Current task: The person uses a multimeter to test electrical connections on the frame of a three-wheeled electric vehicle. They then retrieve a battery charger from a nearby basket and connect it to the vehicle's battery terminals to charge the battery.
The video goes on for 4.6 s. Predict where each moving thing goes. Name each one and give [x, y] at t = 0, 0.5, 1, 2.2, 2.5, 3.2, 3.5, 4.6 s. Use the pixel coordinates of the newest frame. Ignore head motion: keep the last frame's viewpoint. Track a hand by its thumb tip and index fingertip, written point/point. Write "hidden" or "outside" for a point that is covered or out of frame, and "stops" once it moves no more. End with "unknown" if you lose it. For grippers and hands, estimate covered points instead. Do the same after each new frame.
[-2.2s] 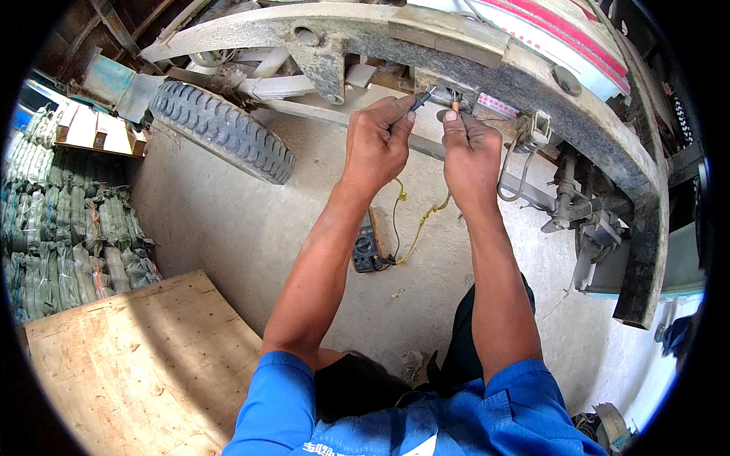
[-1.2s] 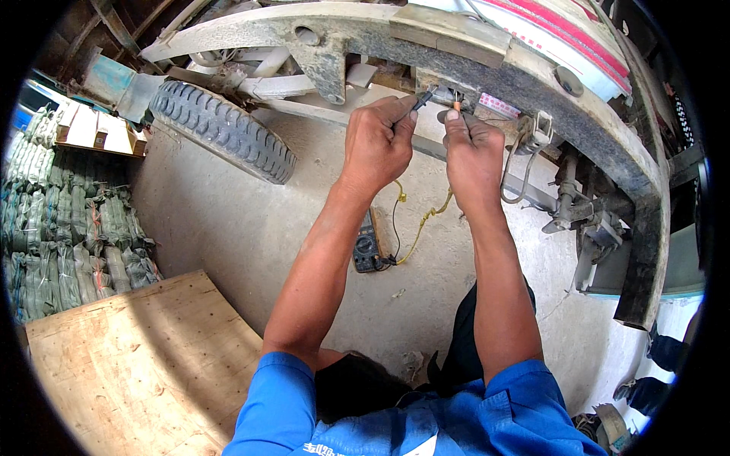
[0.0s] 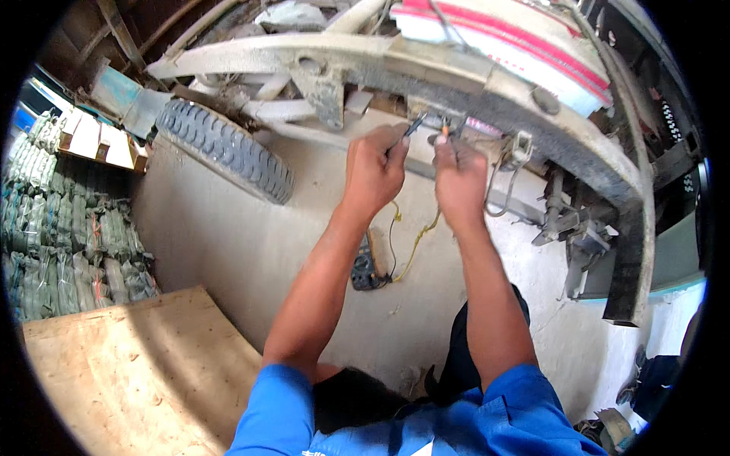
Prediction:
yellow and black digital multimeter: [365, 266] [365, 266] [365, 266] [359, 253] [352, 271] [339, 382] hidden hidden
black test probe: [413, 127] [394, 165] [406, 183] [398, 201] [399, 235] [502, 398] hidden hidden
orange and yellow test probe: [445, 131] [415, 180] [409, 197] [402, 214] [404, 247] [503, 415] hidden hidden
left hand: [402, 142]/[403, 131] [391, 177]/[396, 177] [361, 218]/[350, 216] [375, 263]/[333, 255] [369, 290]/[327, 273] [389, 423]/[283, 357] unknown
right hand: [440, 140]/[438, 158] [399, 185]/[408, 187] [401, 203]/[410, 198] [395, 217]/[403, 216] [395, 248]/[403, 247] [495, 428]/[492, 415] unknown

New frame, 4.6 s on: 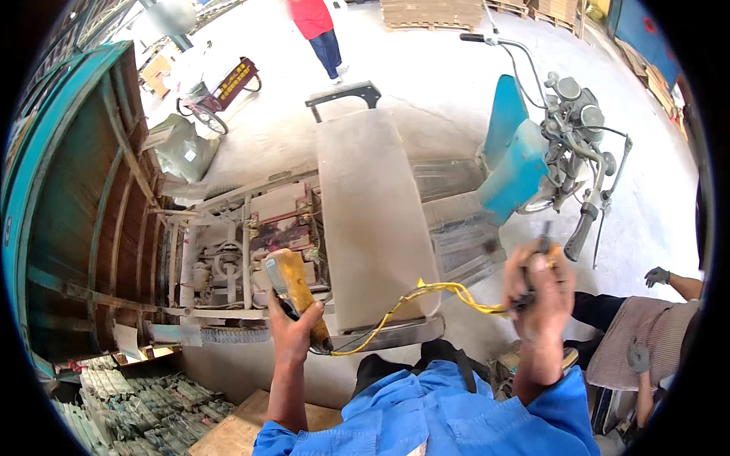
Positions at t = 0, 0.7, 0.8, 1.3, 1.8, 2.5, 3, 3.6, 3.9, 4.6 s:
yellow and black digital multimeter: [295, 294] [457, 230] [474, 225] [521, 252] [556, 274] [616, 212] [621, 141] [616, 90] [608, 73] [539, 26]
black test probe: [543, 249] [644, 262] [644, 245] [641, 233] [655, 201] [658, 168] [640, 112] [604, 88] [596, 81] [535, 54]
orange and yellow test probe: [552, 260] [646, 269] [647, 253] [645, 234] [658, 202] [660, 168] [643, 112] [606, 88] [597, 81] [538, 54]
left hand: [318, 306]/[288, 283] [406, 277]/[369, 250] [418, 276]/[379, 252] [460, 294]/[430, 285] [511, 305]/[490, 306] [597, 251]/[574, 247] [621, 176]/[596, 169] [617, 116]/[601, 122] [607, 99]/[594, 104] [537, 52]/[526, 61]
right hand: [544, 256]/[524, 261] [645, 265]/[632, 269] [646, 246]/[635, 250] [648, 236]/[640, 249] [659, 203]/[653, 213] [660, 170]/[658, 177] [642, 113]/[642, 118] [606, 89]/[607, 92] [599, 83]/[600, 86] [542, 55]/[539, 62]

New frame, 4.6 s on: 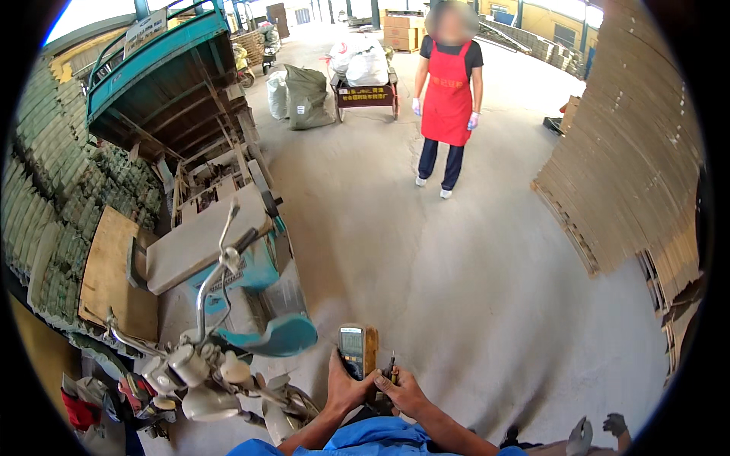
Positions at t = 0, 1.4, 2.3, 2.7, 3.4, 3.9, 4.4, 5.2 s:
yellow and black digital multimeter: [357, 352] [308, 118] [287, 81] [277, 70] [258, 68] [262, 64] [264, 61] [273, 53]
black test probe: [390, 368] [321, 117] [294, 78] [283, 68] [263, 67] [265, 63] [266, 59] [275, 52]
orange and yellow test probe: [395, 374] [324, 117] [295, 78] [284, 67] [264, 66] [266, 62] [267, 59] [276, 52]
left hand: [378, 369]/[347, 347] [300, 117]/[302, 121] [273, 98]/[274, 102] [260, 85]/[259, 87] [242, 82]/[242, 84] [238, 76]/[238, 77] [237, 98]/[237, 98] [250, 81]/[249, 82]
right hand: [374, 380]/[378, 378] [313, 117]/[321, 123] [290, 80]/[290, 82] [279, 69]/[279, 71] [260, 68]/[261, 69] [262, 64]/[263, 65] [263, 60]/[264, 61] [273, 53]/[274, 54]

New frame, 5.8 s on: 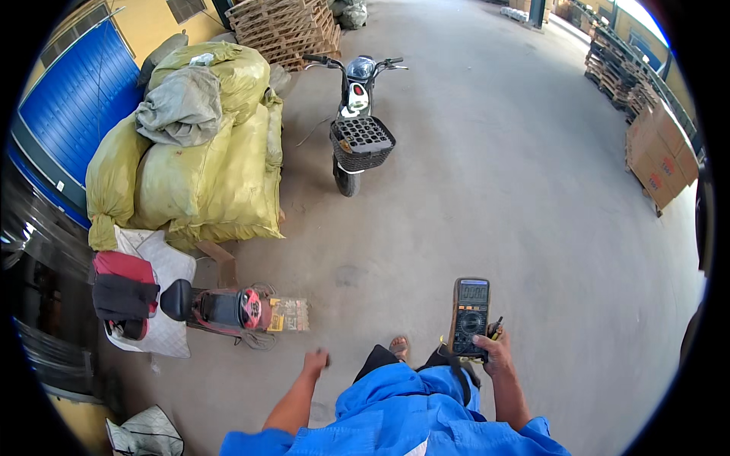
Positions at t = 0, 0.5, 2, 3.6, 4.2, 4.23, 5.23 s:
yellow and black digital multimeter: [470, 318] [453, 189] [399, 137] [411, 130] [397, 130] [398, 131] [399, 163]
black test probe: [494, 327] [473, 190] hidden hidden hidden hidden [391, 149]
orange and yellow test probe: [497, 333] [477, 192] hidden hidden hidden hidden hidden
black perforated battery charger: hidden [349, 150] [349, 150] [363, 158] [359, 136] [358, 136] [393, 227]
black lattice basket lid: [363, 135] [363, 135] [361, 103] [374, 123] [366, 114] [366, 115] [351, 136]
left hand: [326, 352]/[327, 358] [357, 184]/[358, 187] [377, 114]/[377, 112] [362, 152]/[358, 147] [364, 138]/[355, 137] [364, 138]/[354, 138] [419, 214]/[407, 235]
right hand: [476, 340]/[475, 330] [462, 199]/[461, 198] [401, 141]/[399, 141] [409, 133]/[401, 134] [403, 121]/[402, 125] [405, 121]/[405, 124] [404, 151]/[398, 152]

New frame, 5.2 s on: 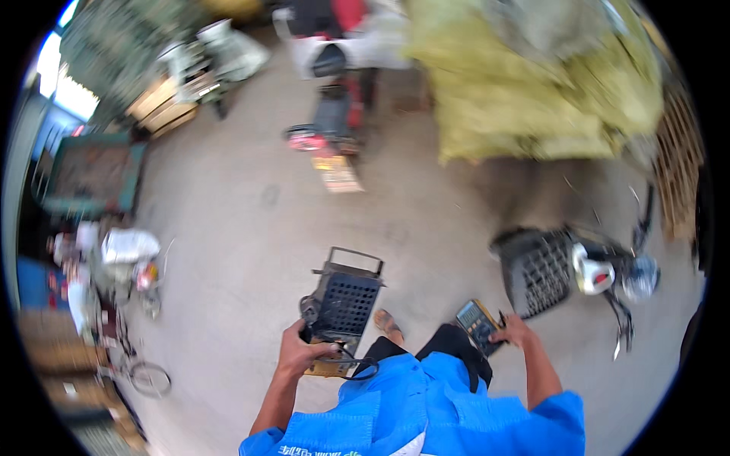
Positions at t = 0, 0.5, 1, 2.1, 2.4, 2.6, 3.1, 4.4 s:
yellow and black digital multimeter: [479, 327] [346, 261] [210, 225] [129, 189] [120, 188] [115, 187] [102, 200] [82, 231]
black test probe: [503, 320] [364, 247] [215, 207] [130, 179] [121, 179] [115, 179] [103, 192] [83, 226]
orange and yellow test probe: hidden [370, 246] [218, 204] [130, 178] [121, 177] [116, 178] [103, 191] [83, 225]
black perforated battery charger: [343, 312] [190, 321] [143, 325] [92, 221] [89, 210] [86, 206] [79, 213] [68, 238]
left hand: [336, 347]/[326, 326] [229, 346]/[226, 338] [177, 345]/[178, 349] [105, 229]/[108, 235] [100, 217]/[102, 222] [96, 212]/[98, 216] [87, 216]/[89, 221] [74, 240]/[76, 243]
right hand: [490, 339]/[497, 328] [361, 270]/[369, 253] [217, 221]/[219, 218] [129, 187]/[132, 187] [120, 185]/[122, 185] [115, 184]/[117, 184] [102, 197]/[104, 197] [82, 230]/[83, 230]

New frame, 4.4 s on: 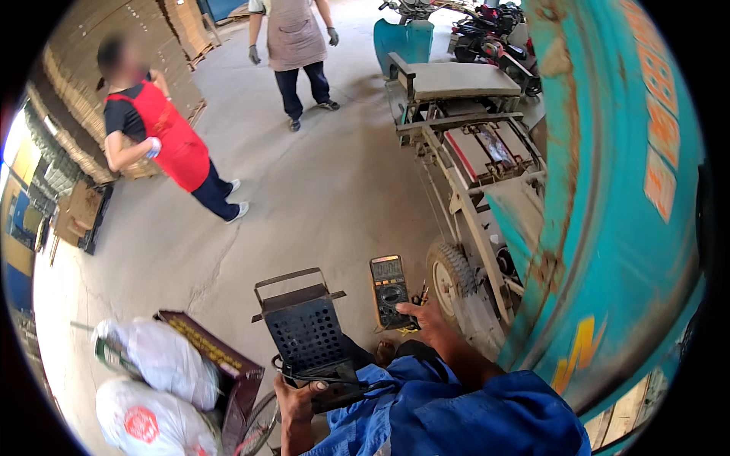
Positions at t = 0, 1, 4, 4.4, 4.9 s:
yellow and black digital multimeter: [390, 292] [432, 68] [481, 222] [496, 204] [496, 204]
black perforated battery charger: [310, 343] [336, 73] [417, 87] [426, 86] [453, 104]
left hand: [328, 383]/[311, 358] [337, 76]/[330, 81] [410, 85]/[407, 89] [420, 82]/[417, 89] [437, 95]/[441, 101]
right hand: [401, 307]/[399, 297] [442, 89]/[441, 94] [490, 238]/[498, 243] [477, 199]/[482, 204] [449, 95]/[451, 110]

